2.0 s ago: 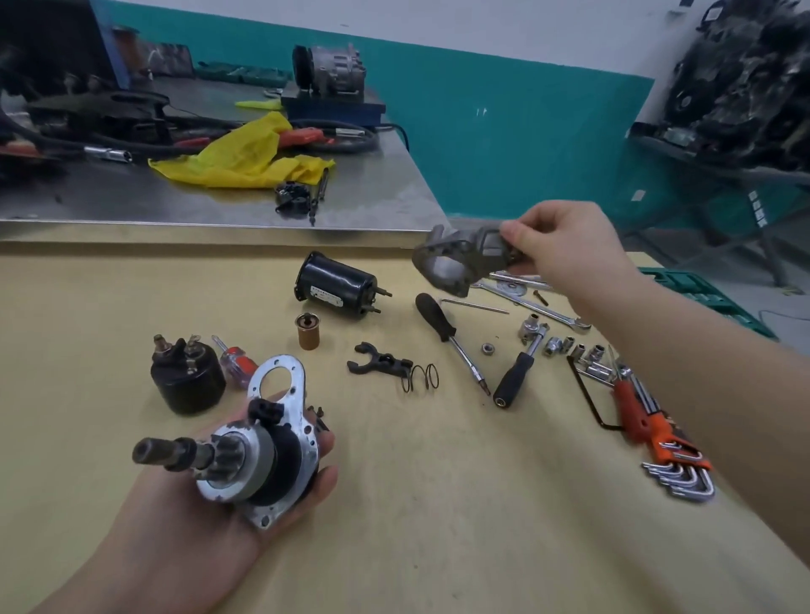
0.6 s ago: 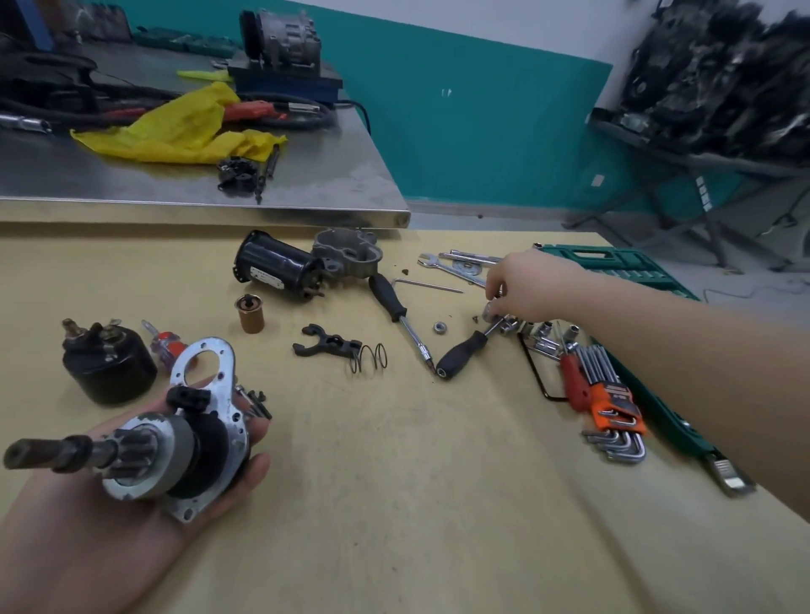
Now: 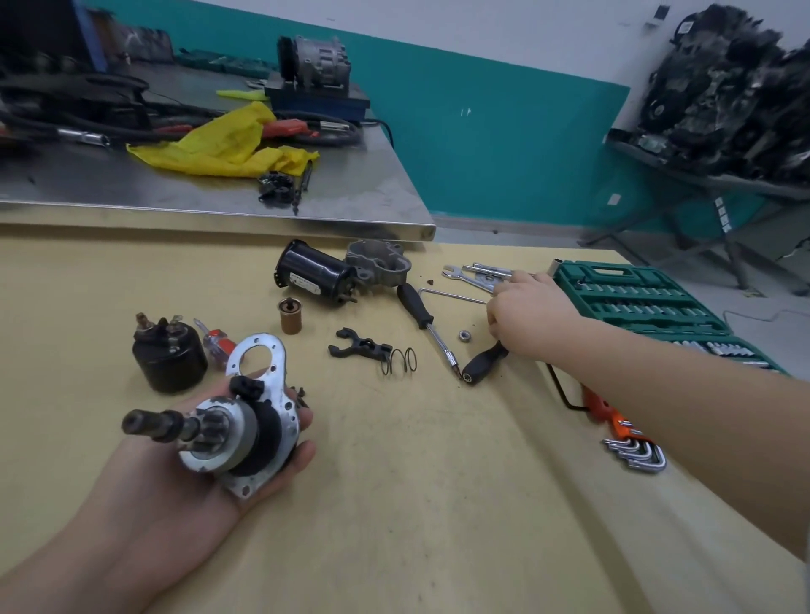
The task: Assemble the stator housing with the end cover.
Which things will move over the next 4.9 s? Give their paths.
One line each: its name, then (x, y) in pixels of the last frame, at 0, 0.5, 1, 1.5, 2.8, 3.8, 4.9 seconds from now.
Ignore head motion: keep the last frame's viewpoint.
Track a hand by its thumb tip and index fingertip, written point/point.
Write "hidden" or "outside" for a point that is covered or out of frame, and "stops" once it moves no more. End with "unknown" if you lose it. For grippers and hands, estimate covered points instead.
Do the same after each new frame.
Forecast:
pinion shaft assembly with mounting plate: hidden hidden (247, 426) (261, 445) (276, 454) (295, 478) (280, 473)
small screw: hidden hidden hidden (340, 387) (333, 383) (323, 396) (315, 386)

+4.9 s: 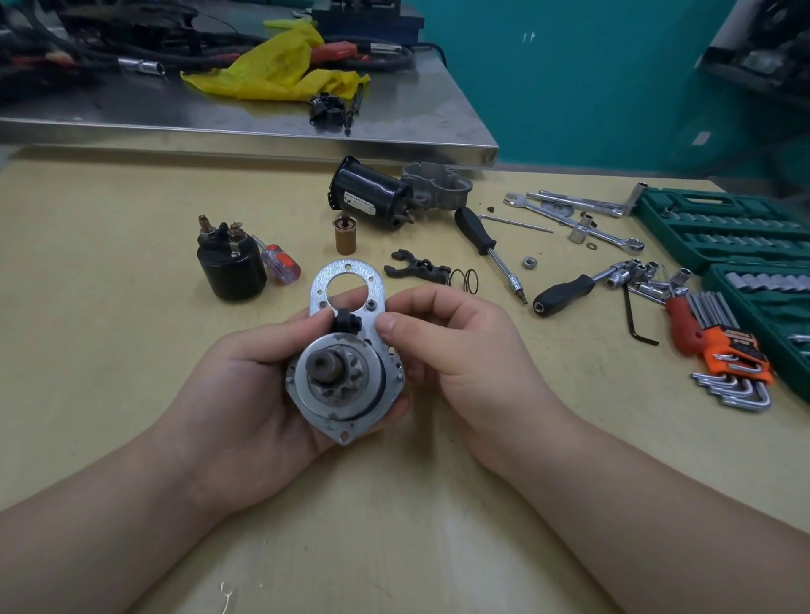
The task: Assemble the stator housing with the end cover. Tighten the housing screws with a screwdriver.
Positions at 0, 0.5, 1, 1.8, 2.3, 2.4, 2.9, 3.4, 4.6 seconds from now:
pinion shaft assembly with mounting plate: (342, 370) (345, 374) (373, 386) (426, 333) (423, 332) (424, 331) (416, 335) (414, 333) (399, 350)
black cylindrical solenoid housing: (230, 263) (230, 263) (230, 263) (230, 263) (230, 263) (230, 263) (230, 263) (235, 262) (215, 286)
left hand: (339, 314)/(366, 308) (337, 322)/(379, 297) (342, 340)/(371, 289) (322, 321)/(328, 287) (359, 285)/(353, 274) (364, 274)/(357, 269) (375, 192)/(389, 215) (270, 266)/(242, 229) (194, 225)/(276, 246)
right hand: (374, 329)/(382, 324) (372, 319)/(378, 332) (375, 305)/(365, 322) (450, 270)/(382, 306) (449, 269)/(383, 298) (450, 268)/(385, 296) (445, 267)/(385, 291) (443, 266)/(384, 295) (416, 274)/(360, 310)

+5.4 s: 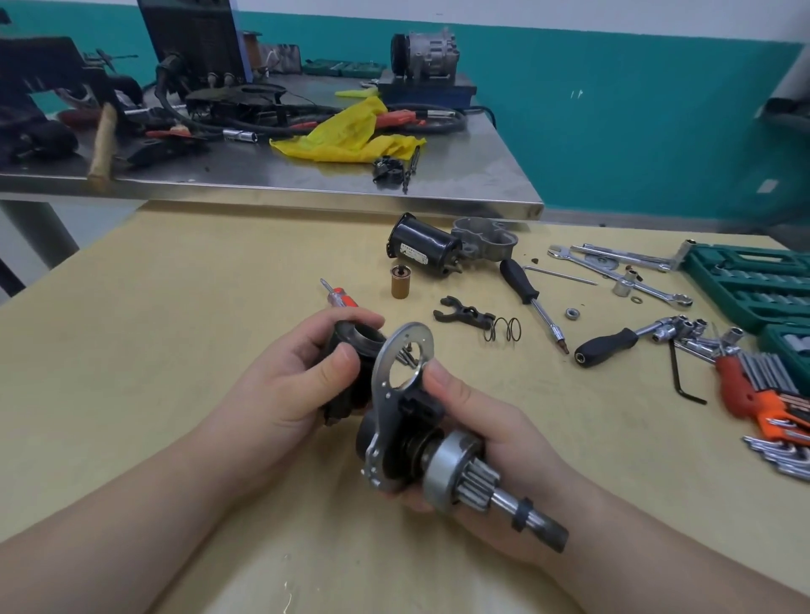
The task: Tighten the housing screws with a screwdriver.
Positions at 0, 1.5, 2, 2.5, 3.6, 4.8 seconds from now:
pinion shaft assembly with mounting plate: (428, 449) hidden (406, 469) (407, 466) (391, 471) (397, 472)
black cylindrical solenoid housing: (352, 367) (335, 389) (330, 386) (328, 380) (342, 399) (353, 405)
left hand: (365, 344)/(381, 329) (302, 297)/(382, 327) (299, 294)/(375, 324) (360, 370)/(394, 348) (353, 368)/(373, 371) (367, 358)/(381, 385)

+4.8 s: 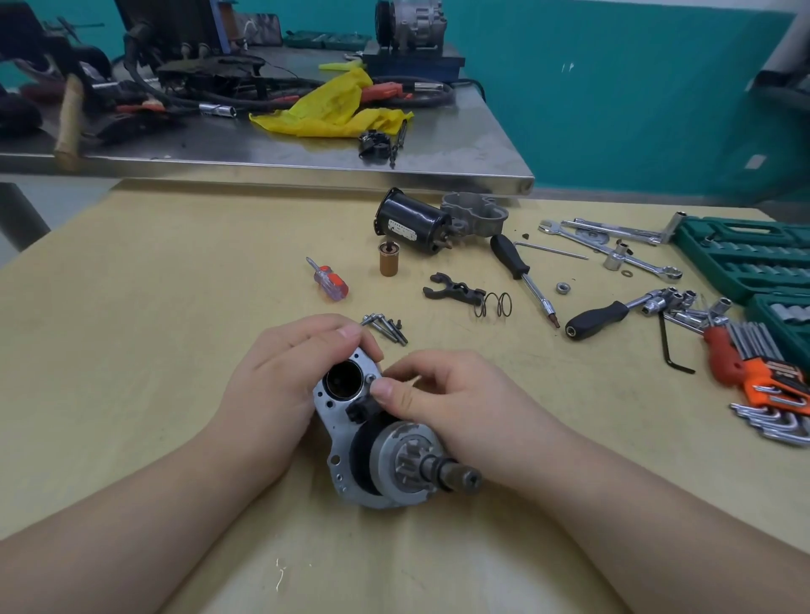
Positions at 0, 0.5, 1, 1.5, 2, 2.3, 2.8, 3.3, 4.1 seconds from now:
pinion shaft assembly with mounting plate: (387, 448) (388, 433) (388, 433) (391, 431) (391, 427) (390, 424) (385, 421) (386, 420) (391, 426)
black cylindrical solenoid housing: (339, 380) (340, 368) stops
red-handled long screwdriver: (723, 354) (723, 354) (723, 354) (723, 354) (723, 354) (729, 328) (740, 279) (753, 224) (501, 319)
left hand: (354, 334)/(369, 362) (350, 326)/(366, 356) (348, 326)/(368, 356) (350, 323)/(368, 353) stops
right hand: (373, 376)/(376, 391) (386, 377)/(396, 382) (385, 377)/(396, 390) (398, 369)/(399, 367) (485, 348)/(482, 355) (643, 309)/(642, 303) (696, 337)/(717, 327) (745, 212)/(769, 198) (522, 291)/(514, 259)

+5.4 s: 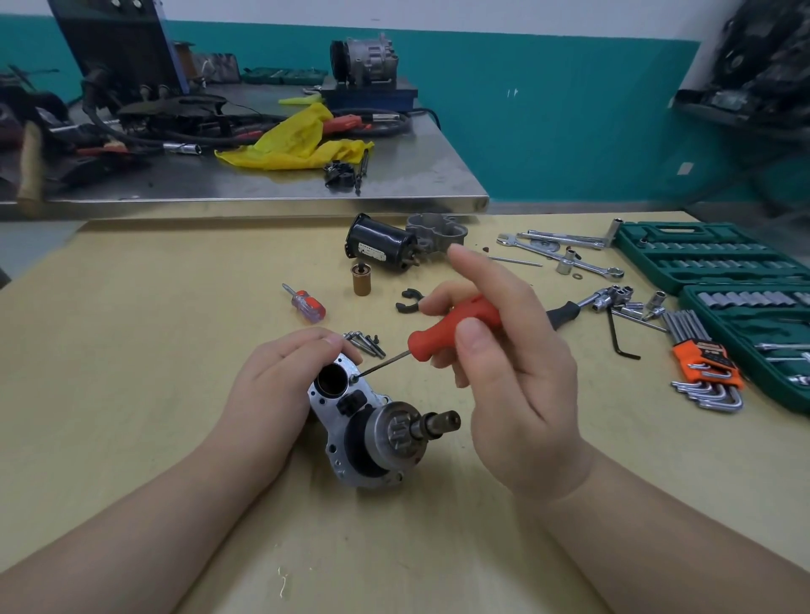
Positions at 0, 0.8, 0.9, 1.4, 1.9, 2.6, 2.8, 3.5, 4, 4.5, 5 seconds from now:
red-handled long screwdriver: (448, 330) (440, 319) (440, 320) (440, 317) (439, 318) (437, 336) (436, 330) (436, 320) stops
right hand: (464, 316)/(458, 248) (460, 312)/(456, 250) (451, 307)/(456, 255) (452, 304)/(451, 257) (452, 311)/(457, 262) (452, 329)/(436, 278) (437, 327)/(440, 277) (461, 311)/(464, 239) (448, 317)/(461, 251) (444, 314)/(447, 266) (453, 310)/(448, 255)

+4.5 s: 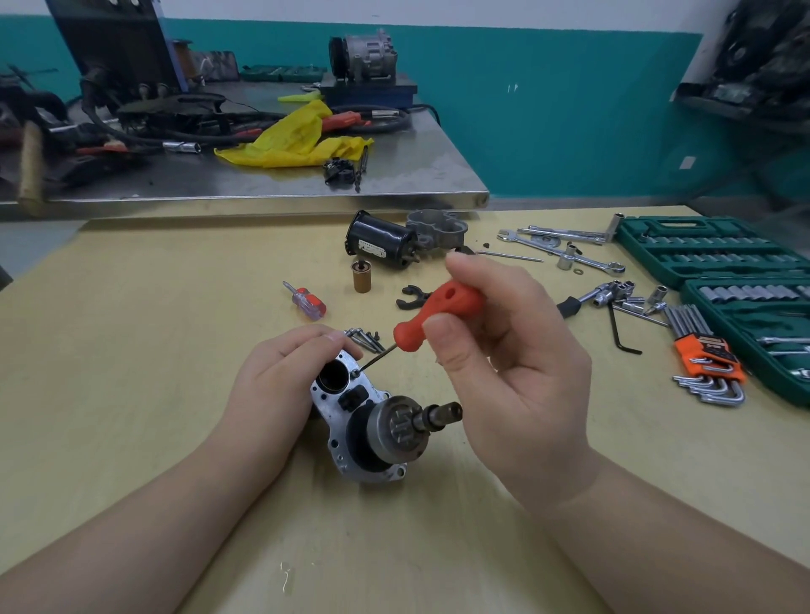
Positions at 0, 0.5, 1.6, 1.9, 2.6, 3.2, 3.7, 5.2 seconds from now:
right hand: (443, 309)/(446, 261) (452, 305)/(447, 250) (457, 305)/(452, 244) (437, 309)/(446, 247) (443, 315)/(451, 264) (454, 314)/(458, 253) (450, 310)/(459, 245) (470, 306)/(471, 235)

